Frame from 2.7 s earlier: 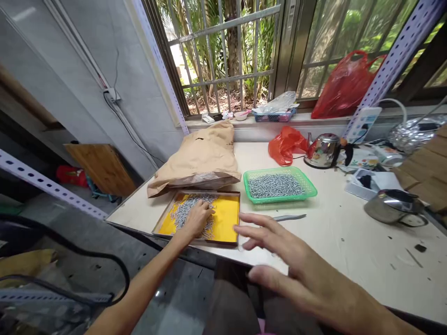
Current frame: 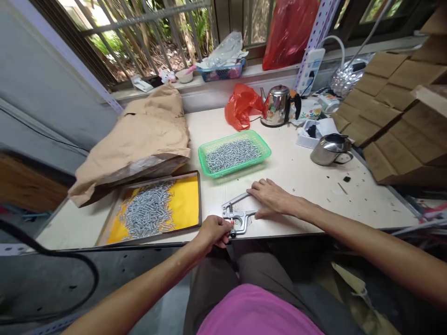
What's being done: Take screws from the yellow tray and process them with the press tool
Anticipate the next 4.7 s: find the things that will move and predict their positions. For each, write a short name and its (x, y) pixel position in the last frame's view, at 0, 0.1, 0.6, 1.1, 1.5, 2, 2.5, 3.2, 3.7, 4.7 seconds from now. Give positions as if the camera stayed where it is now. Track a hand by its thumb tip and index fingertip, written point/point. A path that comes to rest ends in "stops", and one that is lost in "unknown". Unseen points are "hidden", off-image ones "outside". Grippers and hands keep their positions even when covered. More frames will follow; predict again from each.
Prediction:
silver press pliers: (243, 215) (242, 216) (251, 208) (257, 207) (233, 211) (228, 217) (235, 217) (232, 207) (232, 213) (232, 220)
left hand: (236, 225)/(231, 232) (231, 224)/(228, 234) (251, 214)/(251, 197) (251, 209)/(250, 207) (248, 219)/(253, 214) (251, 218)/(257, 214) (255, 220)/(265, 213) (253, 223)/(261, 218) (268, 235)/(268, 221) (166, 204)/(170, 208)
right hand: (255, 217)/(249, 194) (255, 216)/(250, 197) (258, 218)/(251, 197) (256, 208)/(258, 206) (253, 221)/(254, 204) (231, 212)/(228, 214) (224, 217)/(222, 223) (249, 195)/(243, 190) (239, 202)/(237, 203) (231, 187)/(227, 179)

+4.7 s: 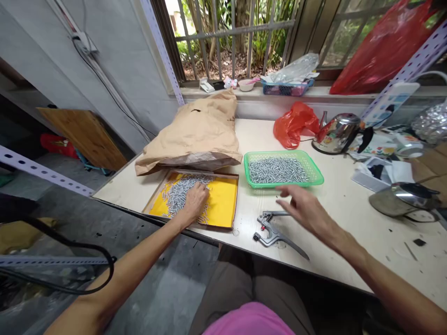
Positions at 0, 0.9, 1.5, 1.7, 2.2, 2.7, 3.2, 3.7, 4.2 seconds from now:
silver press pliers: (274, 234) (286, 229) (285, 229) (284, 230) (285, 231) (284, 231) (283, 229) (287, 227) (295, 225)
left hand: (207, 194)/(207, 199) (278, 227)/(272, 230) (274, 229)/(269, 234) (270, 232)/(266, 239) (273, 232)/(264, 240) (273, 234)/(265, 242) (275, 234)/(267, 242) (283, 231)/(281, 223) (297, 232)/(296, 220)
right hand: (280, 201)/(276, 191) (302, 235)/(296, 236) (303, 235)/(295, 236) (304, 237)/(295, 238) (304, 237)/(295, 238) (298, 237)/(293, 233) (293, 239)/(289, 201) (295, 236)/(295, 219) (301, 234)/(301, 222)

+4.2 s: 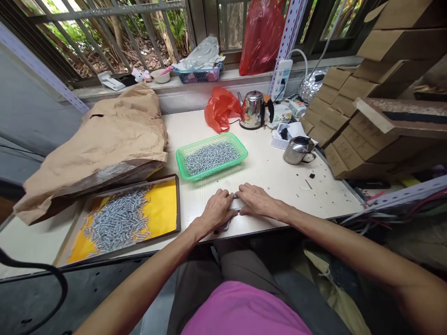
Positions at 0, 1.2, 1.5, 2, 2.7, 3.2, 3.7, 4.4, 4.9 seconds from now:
silver press pliers: (235, 206) (220, 216) (220, 220) (220, 225) (219, 217) (223, 218) stops
small silver screw: hidden hidden hidden hidden hidden (162, 204) (211, 219) (213, 225) (214, 230)
left hand: (236, 211)/(234, 201) (254, 240)/(252, 223) (258, 250)/(252, 219) (146, 195)/(149, 197) (143, 188)/(147, 192) (160, 205)/(161, 206) (214, 219)/(210, 223) (217, 224)/(210, 232) (222, 229)/(207, 236)
right hand: (241, 211)/(240, 201) (214, 219)/(216, 224) (207, 229)/(208, 232) (206, 161)/(205, 158) (230, 219)/(227, 223) (232, 220)/(229, 218) (233, 220)/(229, 217) (237, 218)/(230, 216) (237, 220)/(230, 220)

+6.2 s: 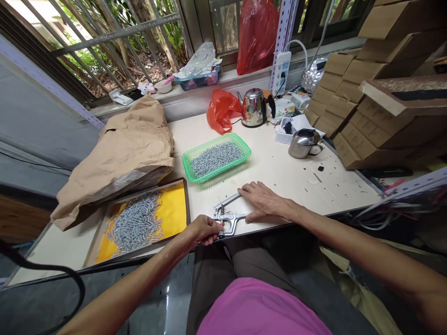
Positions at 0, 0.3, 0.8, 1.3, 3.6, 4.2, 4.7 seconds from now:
silver press pliers: (233, 216) (232, 216) (241, 211) (235, 208) (222, 222) (221, 222) hidden
small silver screw: (222, 228) (222, 229) hidden hidden (173, 191) hidden hidden
left hand: (231, 228)/(217, 235) (230, 227)/(217, 238) (240, 220)/(242, 203) (235, 212)/(232, 210) (253, 233)/(257, 229) (154, 204)/(154, 205) (154, 207)/(158, 205)
right hand: (246, 221)/(239, 194) (247, 221)/(245, 202) (249, 222)/(245, 203) (241, 210)/(242, 207) (179, 196)/(176, 197) (228, 212)/(221, 210) unknown

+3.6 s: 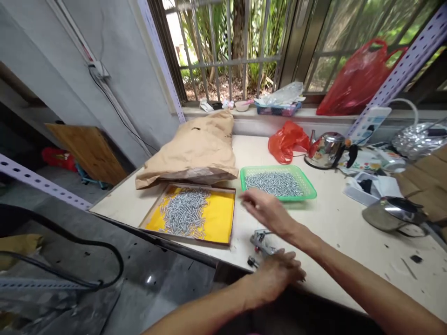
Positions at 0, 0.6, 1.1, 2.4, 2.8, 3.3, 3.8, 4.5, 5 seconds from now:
small silver screw: hidden hidden hidden (200, 226) (205, 224) (216, 219) (254, 235) (259, 245) (260, 250)
left hand: (300, 280)/(306, 278) (206, 195)/(204, 196) (204, 198)/(207, 198) (204, 227)/(201, 230) (208, 223)/(205, 227) (220, 225)/(216, 221) (255, 239)/(252, 242) (262, 244)/(256, 250) (265, 252)/(255, 256)
right hand: (246, 203)/(240, 202) (279, 241)/(270, 235) unknown

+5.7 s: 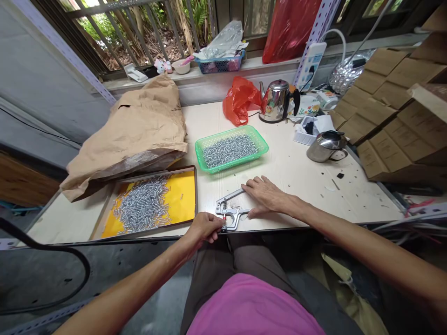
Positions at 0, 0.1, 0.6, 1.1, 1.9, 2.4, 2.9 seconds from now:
silver press pliers: (235, 210) (235, 210) (242, 205) (247, 207) (228, 206) (228, 210) (229, 215)
left hand: (228, 221)/(222, 228) (227, 220)/(221, 229) (242, 216)/(245, 198) (245, 211)/(244, 205) (261, 227)/(259, 210) (214, 238)/(220, 234) (176, 199)/(180, 203)
right hand: (247, 217)/(242, 189) (248, 216)/(244, 193) (249, 214)/(246, 198) (252, 209)/(253, 207) (245, 183)/(244, 185) (215, 224)/(220, 225) (220, 156)/(215, 153)

